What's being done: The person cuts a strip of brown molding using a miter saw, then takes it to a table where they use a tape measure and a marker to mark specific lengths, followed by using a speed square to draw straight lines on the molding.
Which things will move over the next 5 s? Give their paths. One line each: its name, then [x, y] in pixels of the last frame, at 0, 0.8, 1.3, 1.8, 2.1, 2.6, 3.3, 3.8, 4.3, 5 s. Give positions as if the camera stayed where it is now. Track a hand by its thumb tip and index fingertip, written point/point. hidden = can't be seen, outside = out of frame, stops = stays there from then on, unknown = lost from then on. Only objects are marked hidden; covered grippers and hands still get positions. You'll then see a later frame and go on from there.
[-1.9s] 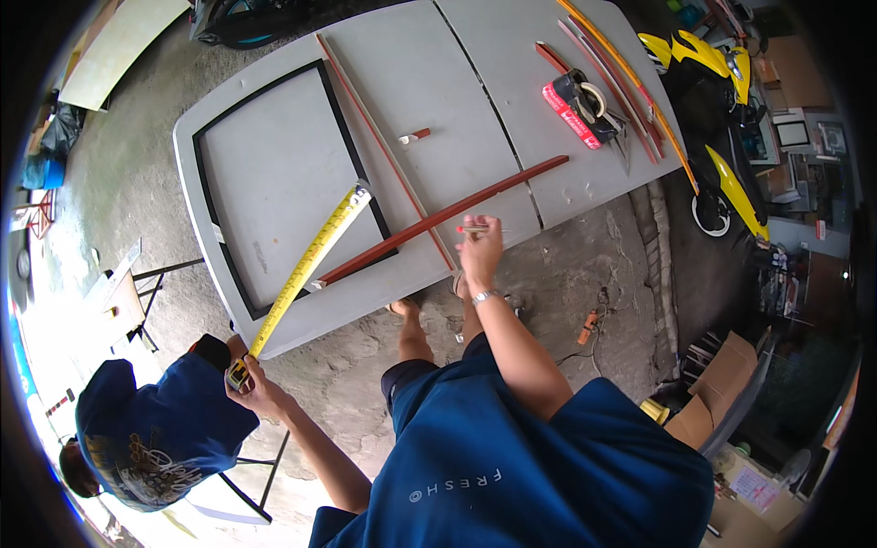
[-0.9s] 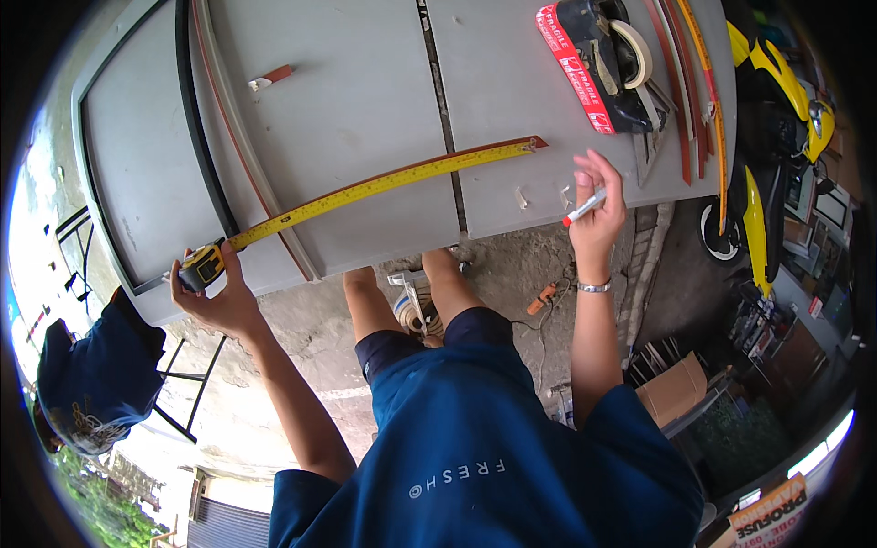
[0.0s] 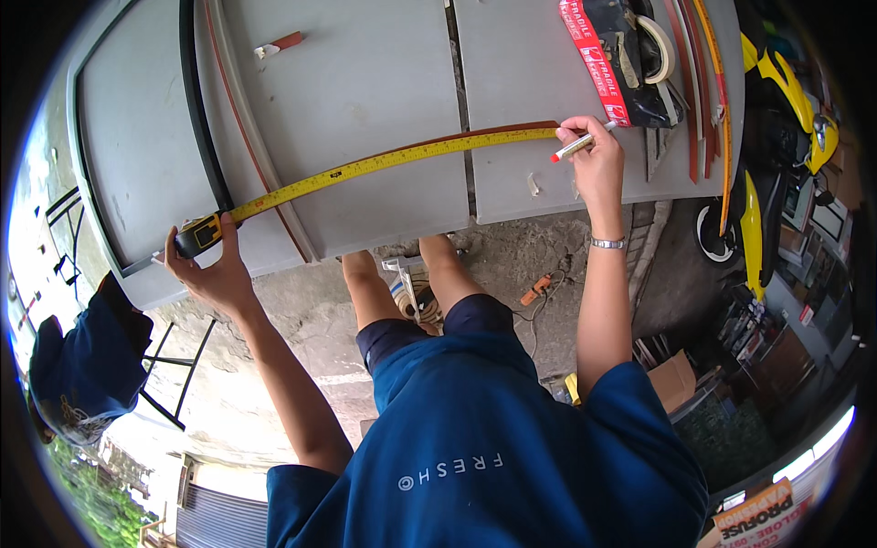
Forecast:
yellow and black tape measure: [200, 236] [200, 243] [199, 241] [198, 243] [196, 242] [200, 241] [265, 203] stops
white marker with red end: [575, 145] [586, 141] [577, 135] [598, 152] [614, 155] [583, 131] [594, 143] [512, 163] [495, 156] [492, 154]
left hand: [225, 215]/[175, 228] [226, 217]/[178, 233] [227, 216]/[179, 234] [228, 215]/[179, 235] [225, 215]/[177, 233] [228, 216]/[178, 235] [297, 181]/[236, 197] stops
right hand: [559, 127]/[566, 128] [575, 119]/[576, 112] [566, 113]/[568, 106] [597, 113]/[595, 96] [609, 108]/[601, 91] [561, 104]/[563, 95] [580, 102]/[574, 94] [479, 144]/[474, 136] [455, 144]/[454, 149] [453, 142]/[449, 147]

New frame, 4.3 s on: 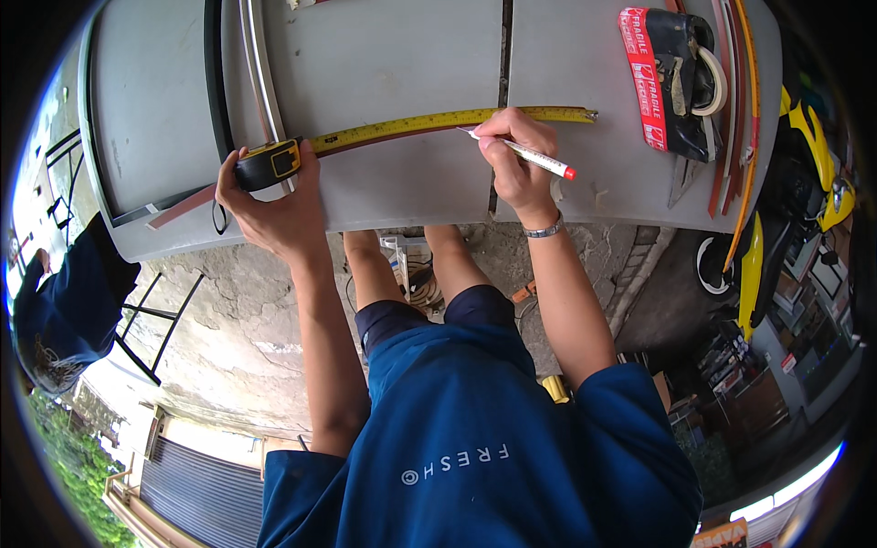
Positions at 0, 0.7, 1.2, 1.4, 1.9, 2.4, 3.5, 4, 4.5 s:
yellow and black tape measure: [269, 164] [266, 164] [247, 165] [162, 176] [118, 139] [136, 110] stops
white marker with red end: [529, 155] [526, 152] [672, 239] [675, 261] [619, 232] [524, 244] [647, 168] stops
left hand: [307, 143]/[236, 151] [306, 144]/[235, 151] [293, 136]/[214, 153] [221, 128]/[152, 156] [152, 121]/[120, 119] [122, 155]/[123, 151] [712, 443]/[667, 375] [520, 219]/[518, 239] [449, 229]/[451, 242]
right hand: [489, 133]/[486, 139] [487, 131]/[481, 136] [667, 223]/[660, 189] [676, 240]/[667, 213] [603, 209]/[599, 181] [552, 240]/[540, 189] [623, 225]/[535, 221] [695, 135]/[692, 125] [676, 115]/[659, 112]

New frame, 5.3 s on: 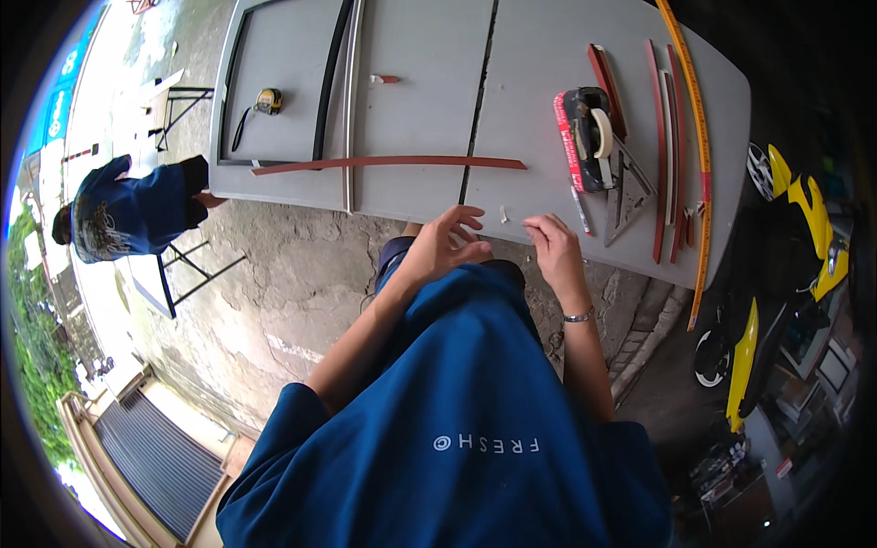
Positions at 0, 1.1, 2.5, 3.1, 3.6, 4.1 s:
piece of masking tape: [523, 223] hidden [450, 168] stops
left hand: [485, 242]/[478, 215] [386, 205]/[381, 202] [443, 173]/[439, 175] [442, 169]/[426, 172] stops
right hand: [537, 227]/[535, 221] [428, 205]/[410, 164] [458, 161]/[467, 163] [455, 157]/[468, 159] stops

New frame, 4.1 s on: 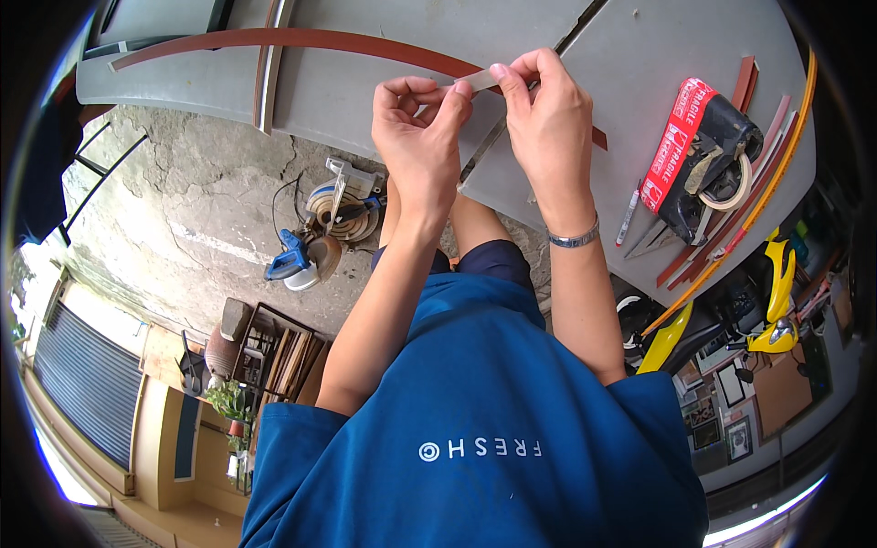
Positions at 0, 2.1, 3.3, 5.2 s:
long brown molding strip: [363, 44] [350, 43] [379, 56] [448, 18]
piece of masking tape: [480, 81] [482, 80] [483, 82] outside
left hand: [463, 86]/[430, 83] [469, 80]/[463, 53] [393, 84]/[397, 22] [305, 157]/[294, 132]
right hand: [496, 67]/[518, 79] [488, 92]/[495, 71] [527, 133]/[561, 102] outside

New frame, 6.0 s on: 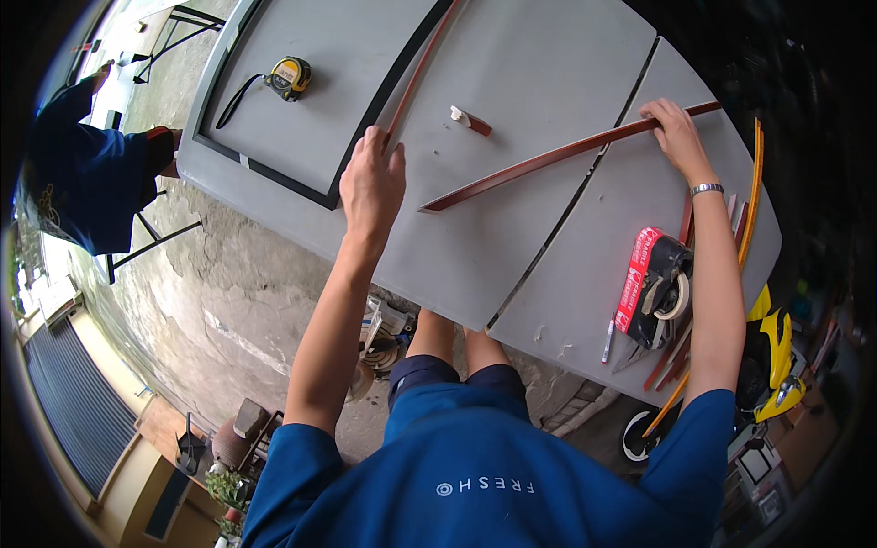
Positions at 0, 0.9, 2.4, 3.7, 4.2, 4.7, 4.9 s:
long brown molding strip: [571, 149] [449, 190] stops
long brown molding strip with pale underside: [410, 89] [498, 287] [403, 259] [429, 257] [428, 245] stops
piece of masking tape: hidden hidden hidden [654, 329] [599, 360] [515, 346] [514, 328]
left hand: [399, 149]/[386, 142] [359, 312]/[364, 293] [425, 261]/[417, 258] [429, 261]/[430, 278] [474, 308]/[466, 312] [504, 345]/[501, 340] [502, 326]/[499, 322]
right hand: [656, 129]/[648, 114] [590, 291]/[616, 261] [545, 320]/[549, 302] [658, 342]/[652, 333] [599, 367]/[601, 363] [525, 349]/[530, 348] [525, 325]/[530, 327]

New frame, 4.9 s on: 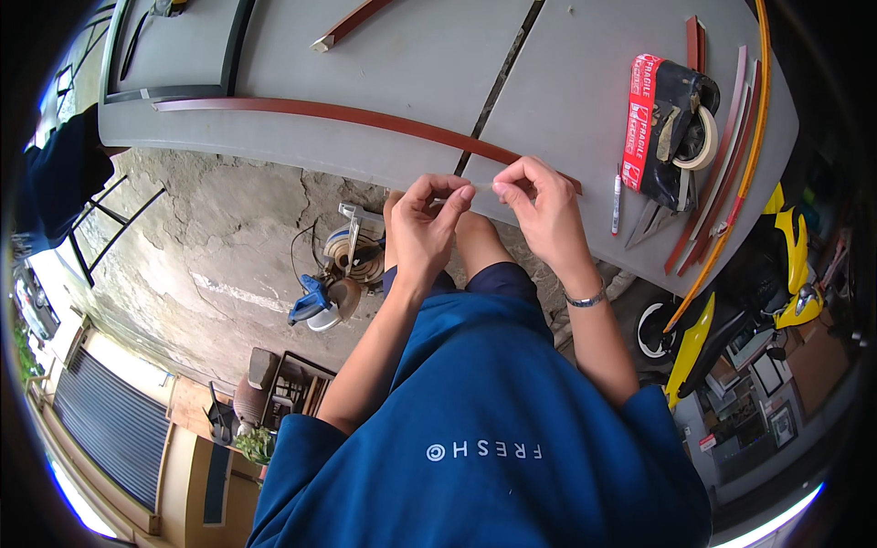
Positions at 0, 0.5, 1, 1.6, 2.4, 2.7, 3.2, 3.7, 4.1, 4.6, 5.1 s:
long brown molding strip with pale underside: [370, 118] [370, 118] [370, 118] [370, 118] [370, 118] [370, 118] [368, 128] [369, 143] [357, 193] [304, 232] [314, 172]
piece of masking tape: [484, 189] [476, 153] [480, 147] [479, 144] [480, 145] [481, 143] [479, 154] [471, 163] [470, 197] [500, 309] [510, 323]
left hand: [468, 188]/[464, 184] [466, 155]/[445, 140] [470, 149]/[451, 140] [471, 147]/[452, 143] [470, 149]/[452, 148] [472, 144]/[449, 146] [458, 147]/[448, 144] [429, 157]/[431, 139] [430, 200]/[428, 179] [384, 305]/[395, 297] [385, 338]/[337, 320]
right hand: [498, 182]/[506, 184] [490, 147]/[497, 127] [494, 139]/[502, 128] [496, 135]/[503, 125] [494, 135]/[502, 126] [490, 135]/[502, 126] [502, 173]/[510, 158] [499, 175]/[504, 157] [477, 179]/[517, 157] [515, 306]/[526, 294] [480, 329]/[576, 301]

